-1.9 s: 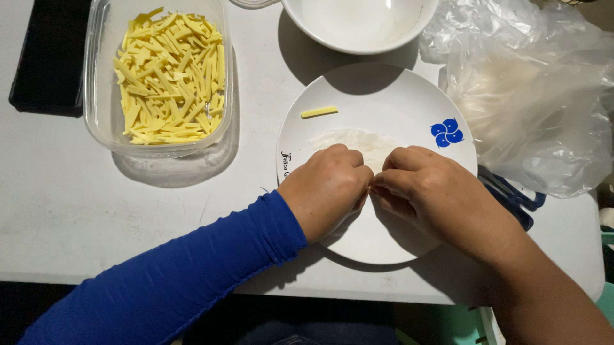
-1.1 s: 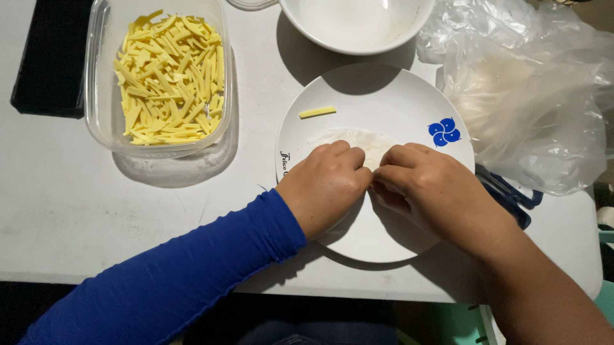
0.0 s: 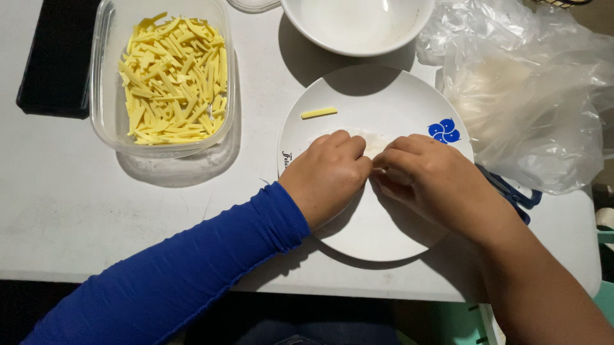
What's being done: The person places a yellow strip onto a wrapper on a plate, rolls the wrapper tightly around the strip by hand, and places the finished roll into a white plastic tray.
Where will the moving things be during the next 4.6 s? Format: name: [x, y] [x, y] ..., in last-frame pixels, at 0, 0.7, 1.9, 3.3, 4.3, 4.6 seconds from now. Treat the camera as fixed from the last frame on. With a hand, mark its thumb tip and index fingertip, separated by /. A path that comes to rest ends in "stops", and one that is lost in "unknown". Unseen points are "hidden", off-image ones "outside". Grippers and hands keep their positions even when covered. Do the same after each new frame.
white wrapper roll: [369, 151] [371, 157] [372, 164] [358, 174] [355, 164] [354, 163]
left hand: [358, 174]/[354, 174] [360, 172]/[356, 171] [358, 171]/[357, 165] [342, 189]/[346, 179] [341, 202]/[349, 154] [340, 197]/[349, 159]
right hand: [380, 183]/[379, 168] [377, 177]/[379, 167] [369, 179]/[378, 170] [390, 46]/[383, 19] [376, 170]/[349, 142] [405, 201]/[372, 170]

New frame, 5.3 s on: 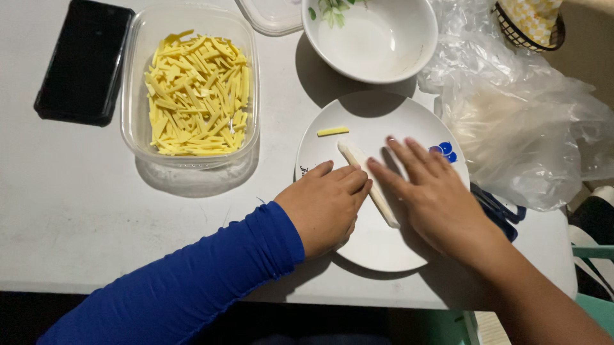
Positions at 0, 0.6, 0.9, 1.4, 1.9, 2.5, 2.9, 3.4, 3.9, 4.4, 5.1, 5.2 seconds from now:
white wrapper roll: [370, 186] [384, 195] [384, 191] [378, 187] [376, 185] [375, 181] [375, 181] [377, 178] [383, 177] [427, 161] [553, 324] [529, 307]
left hand: [353, 214]/[362, 186] [370, 181]/[371, 180] [377, 188]/[379, 180] [368, 191]/[363, 187] [361, 185]/[361, 184] [357, 179]/[354, 180] [360, 181]/[355, 181] [367, 182]/[368, 172] [367, 183]/[369, 176] [376, 156]/[387, 111] [372, 160]/[380, 126] unknown
right hand: [406, 191]/[373, 158] [388, 198]/[396, 185] [383, 201]/[394, 187] [379, 197]/[383, 187] [379, 195]/[387, 186] [383, 191]/[385, 180] [379, 192]/[383, 182] [383, 194]/[385, 173] [381, 188]/[381, 170] [429, 177]/[432, 165] [542, 324]/[541, 322] [522, 307]/[520, 306]

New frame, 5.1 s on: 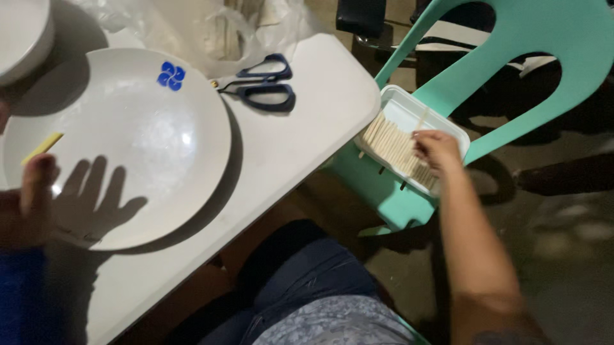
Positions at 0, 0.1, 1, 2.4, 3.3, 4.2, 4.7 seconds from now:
white wrapper roll: [421, 127] [405, 128] [388, 139] hidden hidden hidden hidden
small thin white wrapper: hidden hidden hidden hidden [166, 40] [110, 145] [82, 140]
triangular thin white wrapper: hidden hidden hidden hidden [141, 45] [87, 154] [51, 151]
rounded thin white wrapper: hidden hidden hidden hidden [97, 55] [76, 105] [7, 66]
right hand: [415, 134]/[414, 133] [401, 133]/[401, 133] [383, 135]/[384, 139] outside outside [122, 48]/[128, 47] [87, 190]/[40, 154]

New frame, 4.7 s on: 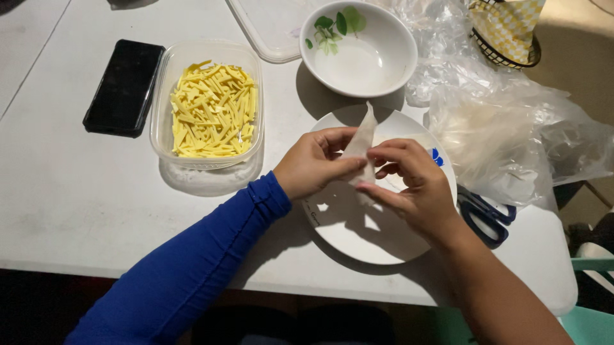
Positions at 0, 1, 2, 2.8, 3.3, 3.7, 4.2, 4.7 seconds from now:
small thin white wrapper: [361, 149] [362, 160] [359, 168] [373, 210] [361, 206] stops
triangular thin white wrapper: [363, 151] [399, 144] stops
left hand: [359, 162]/[366, 134] [342, 144]/[356, 136] [350, 154]/[361, 134] [363, 213]/[363, 199] [192, 68]/[191, 65] [209, 84]/[225, 83] [218, 84]/[218, 83] [224, 48]/[230, 52]
right hand: [365, 190]/[371, 155] [414, 141]/[403, 137] [381, 185]/[375, 163] [403, 197]/[392, 189] [396, 186]/[397, 172] [401, 190]/[396, 177] [402, 192]/[401, 183] [396, 192]/[394, 181]

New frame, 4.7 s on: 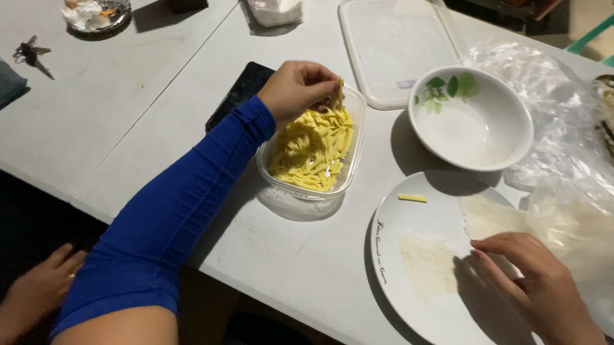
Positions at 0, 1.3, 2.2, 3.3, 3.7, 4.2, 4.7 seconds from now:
yellow cheese strip: [340, 94] [489, 217] [442, 274] [446, 274] [440, 272] stops
curved yellow cheese strip: [337, 98] hidden [446, 196] stops
left hand: [338, 86]/[341, 89] [439, 208]/[440, 202] [415, 271]/[411, 271] [422, 275]/[419, 271] [430, 280]/[416, 272] [421, 276]/[416, 270] [428, 272]/[418, 267]
right hand: [480, 260]/[480, 247] [485, 227]/[483, 223] [447, 296]/[454, 280] [439, 294]/[448, 274] [443, 285]/[446, 277] [441, 285]/[447, 275] [439, 278]/[447, 274]

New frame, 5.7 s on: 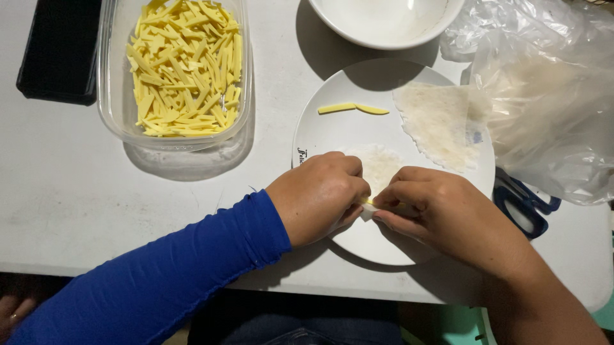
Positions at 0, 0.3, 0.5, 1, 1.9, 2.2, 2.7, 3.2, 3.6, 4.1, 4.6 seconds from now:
yellow cheese strip: [369, 201] [368, 202] hidden hidden hidden [393, 202] [392, 203] hidden hidden hidden [391, 201]
left hand: [360, 212]/[356, 206] [354, 213]/[346, 213] [359, 207]/[351, 206] [365, 198]/[362, 183] [356, 208]/[351, 208] [357, 206]/[354, 206] [360, 204]/[356, 201] [359, 201]/[361, 197] [358, 200]/[357, 197] [357, 200]/[358, 197] [362, 208]/[359, 193]
right hand: [374, 220]/[381, 207] [377, 217]/[377, 205] [370, 212]/[381, 205] [370, 200]/[377, 196] [383, 202]/[385, 196] [374, 210]/[375, 199] [372, 211]/[378, 199] [379, 209]/[384, 202] [379, 212]/[381, 199] [389, 210]/[382, 196] [385, 216]/[386, 193]

